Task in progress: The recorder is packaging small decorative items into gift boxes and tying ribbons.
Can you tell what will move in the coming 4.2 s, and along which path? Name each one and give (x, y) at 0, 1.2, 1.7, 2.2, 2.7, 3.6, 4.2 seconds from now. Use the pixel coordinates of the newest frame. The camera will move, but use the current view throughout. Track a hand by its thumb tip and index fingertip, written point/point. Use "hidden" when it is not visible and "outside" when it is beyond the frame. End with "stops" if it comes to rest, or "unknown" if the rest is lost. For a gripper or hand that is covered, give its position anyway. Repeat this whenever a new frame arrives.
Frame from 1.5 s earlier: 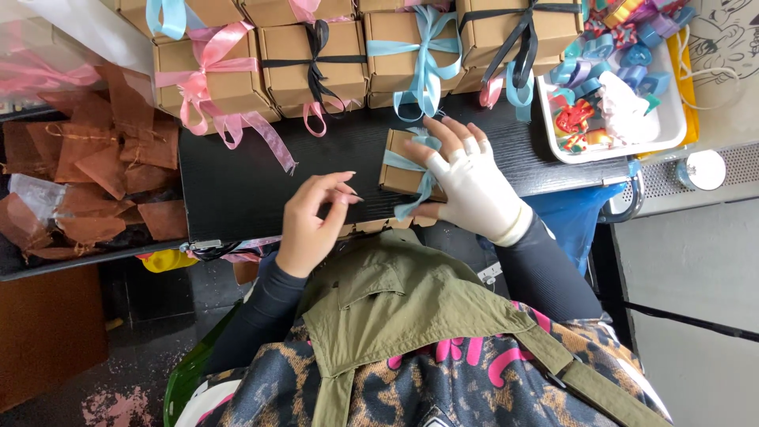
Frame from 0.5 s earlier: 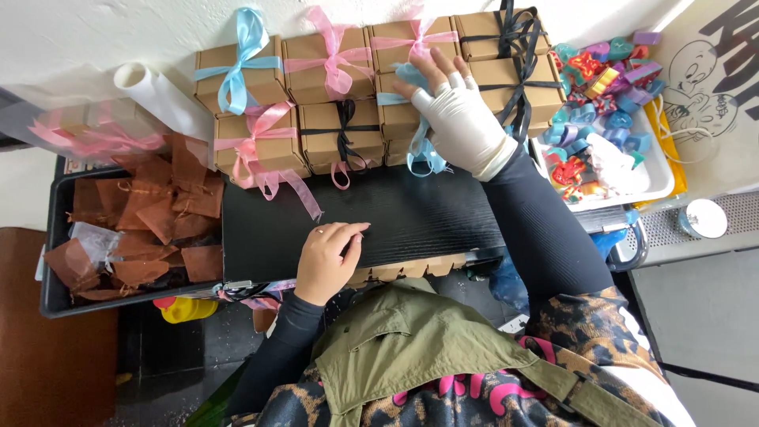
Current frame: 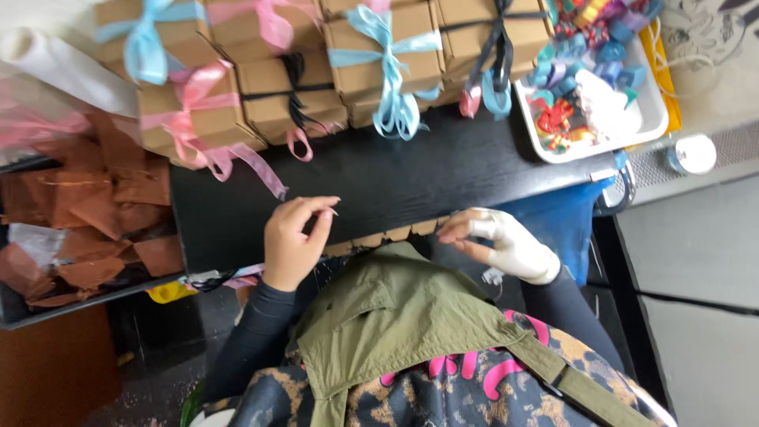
open cardboard box with hinged lid: hidden hidden (469, 221) (508, 229) (376, 181) (331, 180) (353, 198)
left hand: (328, 211)/(334, 202) (353, 196)/(358, 192) (360, 198)/(366, 194) (475, 284)/(481, 253) (370, 217)/(361, 180) (301, 189)/(293, 172) (383, 117)/(398, 82)
right hand: (458, 248)/(446, 240) (452, 216)/(448, 214) (501, 211)/(486, 206) (532, 221)/(502, 224) (512, 183)/(493, 204) (390, 128)/(403, 133) (391, 131)/(400, 131)

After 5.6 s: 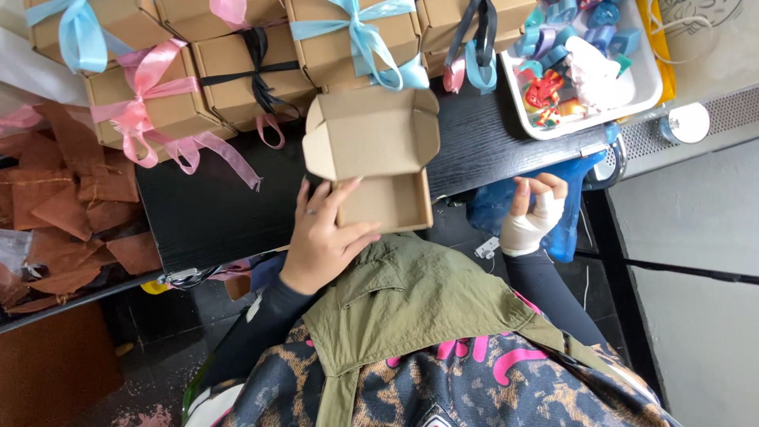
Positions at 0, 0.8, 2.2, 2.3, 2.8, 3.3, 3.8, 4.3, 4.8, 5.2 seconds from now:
open cardboard box with hinged lid: (376, 166) (390, 133) stops
bunch of blue and white shredded paper: hidden hidden (450, 205) (451, 204) (487, 203) (500, 201) (514, 199) (596, 190) (508, 208) (489, 214)
left hand: (377, 243)/(374, 229) (441, 265)/(445, 258) (448, 219)/(442, 190) (445, 214)/(439, 190) (445, 211)/(438, 191) (458, 222)/(454, 179) (452, 212)/(455, 204) (439, 212)/(435, 206) (453, 216)/(459, 203) (461, 212)/(458, 217)
right hand: (521, 181)/(521, 185) (491, 193)/(481, 194) (447, 207)/(451, 194) (447, 207)/(461, 193) (534, 188)/(525, 187) (534, 191)/(523, 184) (548, 183)/(527, 191) (658, 183)/(607, 195) (528, 196)/(509, 205) (474, 220)/(486, 207)

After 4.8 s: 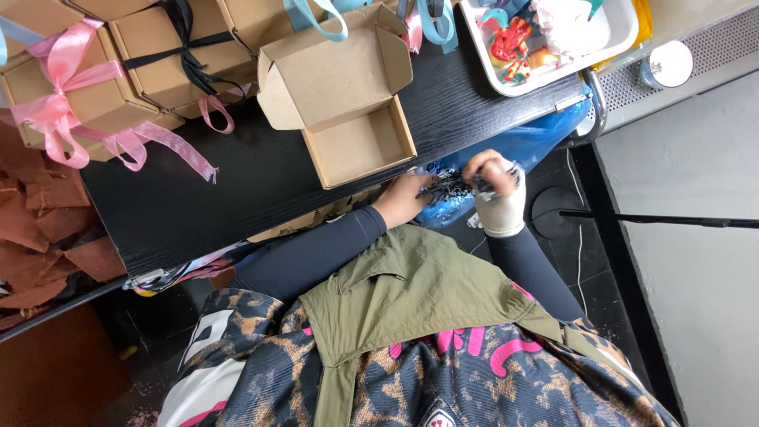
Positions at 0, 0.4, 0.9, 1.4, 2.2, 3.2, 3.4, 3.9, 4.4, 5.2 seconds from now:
open cardboard box with hinged lid: (346, 110) (346, 110) (346, 110) (346, 110) (346, 110) (346, 110) (330, 120) (310, 124) (312, 124) (322, 119)
bunch of blue and white shredded paper: (484, 181) (466, 189) (520, 191) (483, 192) hidden (337, 160) (326, 160) (305, 168) (306, 165) (326, 153)
left hand: (432, 194)/(437, 181) (439, 191)/(437, 196) (434, 192)/(432, 188) (425, 203)/(427, 196) (335, 143)/(385, 125) (324, 198)/(308, 183) (341, 217)/(323, 185) (310, 217)/(297, 185) (335, 202)/(317, 183) (358, 199)/(340, 178)
right hand: (500, 167)/(482, 178) (452, 197)/(462, 182) (530, 162)/(525, 166) (475, 174)/(466, 161) (343, 276)/(316, 210) (384, 180)/(389, 162) (354, 206)/(354, 168) (358, 216)/(363, 172) (351, 220)/(354, 168) (370, 195)/(387, 160)

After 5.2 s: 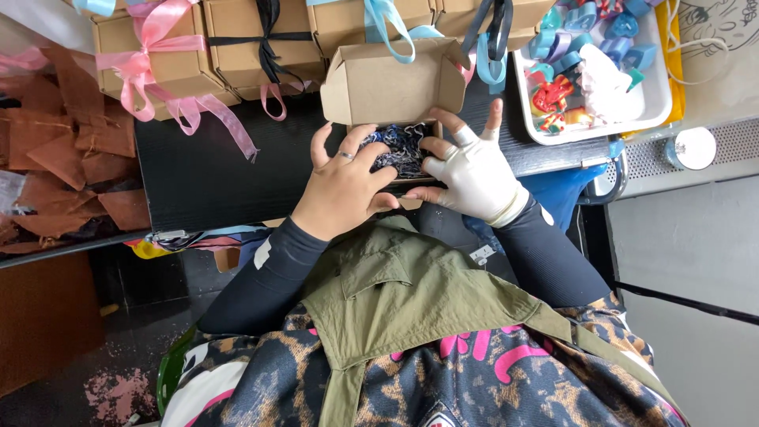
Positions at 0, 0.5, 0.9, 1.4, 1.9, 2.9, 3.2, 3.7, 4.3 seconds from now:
white wiping cloth: (605, 85) (605, 85) (623, 76) (641, 72) (458, 173) (439, 214) (526, 167) (506, 161) (481, 154)
left hand: (406, 199)/(389, 178) (386, 199)/(371, 173) (375, 201)/(372, 183) (369, 189)/(363, 169) (448, 197)/(428, 116) (424, 212)/(439, 213) (397, 201)/(417, 196) (365, 206)/(376, 203) (437, 207)/(445, 166)
right hand: (413, 199)/(434, 169) (412, 197)/(425, 168) (614, 85)/(642, 61) (650, 89)/(659, 83) (505, 157)/(499, 156) (469, 218)/(419, 151) (530, 146)/(531, 133) (578, 68)/(603, 64) (448, 163)/(459, 169)

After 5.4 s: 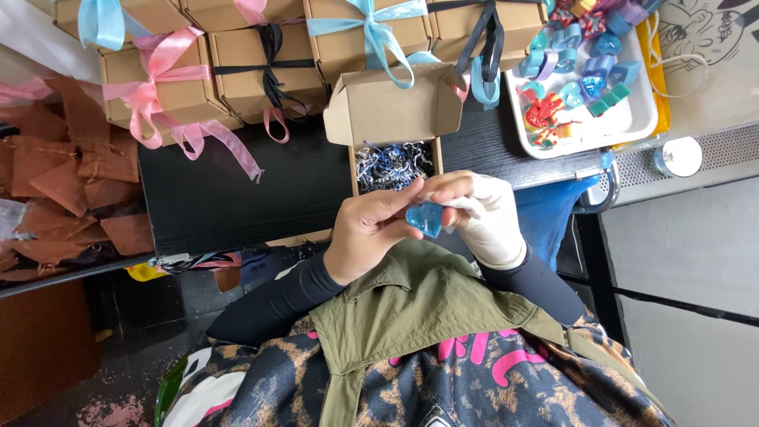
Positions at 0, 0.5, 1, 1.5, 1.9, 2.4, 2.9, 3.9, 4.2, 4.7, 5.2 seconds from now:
white wiping cloth: (463, 208) (441, 241) (434, 243) (447, 234) (610, 115) (560, 152) (505, 193) (443, 219) (433, 225) (414, 207) (413, 247)
translucent blue heart ornament: (425, 218) (395, 184) (434, 215) (423, 219) (335, 179) (320, 177) stops
pale blue heart ornament: (572, 95) (572, 95) (572, 95) (572, 95) (572, 95) (580, 89) (464, 203) (410, 222) (403, 215) (393, 224) (417, 230)
left hand: (423, 236)/(420, 177) (397, 202)/(390, 162) (433, 233)/(441, 200) (422, 236)/(427, 204) (344, 196)/(332, 170) (327, 190)/(313, 171) (388, 208)/(394, 179) (410, 243)/(397, 169) (409, 233)/(406, 194) (401, 246)/(392, 195) (426, 282)/(432, 213)
right hand: (442, 214)/(438, 202) (423, 234)/(424, 223) (460, 217)/(403, 184) (439, 222)/(405, 218) (569, 116)/(584, 124) (580, 105)/(585, 81) (490, 193)/(464, 172) (416, 240)/(409, 215) (419, 218)/(422, 206) (427, 205)/(409, 170) (437, 241)/(387, 209)

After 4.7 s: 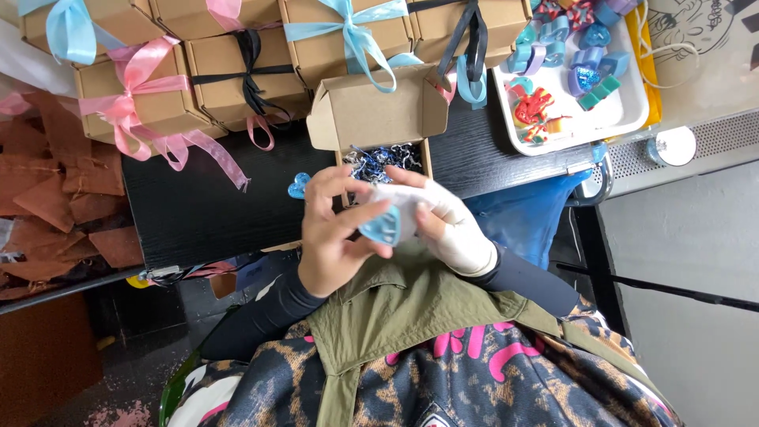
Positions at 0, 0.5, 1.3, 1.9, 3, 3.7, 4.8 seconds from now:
white wiping cloth: (403, 208) (404, 247) (420, 235) hidden (485, 227) (406, 193) (416, 199)
pale blue heart ornament: (381, 225) (405, 231) (374, 224) (269, 199) (263, 196) stops
red butterfly ornament: hidden hidden hidden hidden (435, 238) (382, 210) (379, 194)
left hand: (391, 247)/(379, 197) (417, 282)/(420, 213) (392, 255)/(382, 199) (288, 205)/(262, 180) (416, 244)/(445, 211) (392, 235)/(374, 193) (391, 222)/(371, 189)
right hand: (416, 205)/(398, 170) (427, 240)/(377, 210) (424, 231)/(386, 220) outside (448, 253)/(435, 217) (407, 207)/(419, 195) (419, 228)/(435, 181)

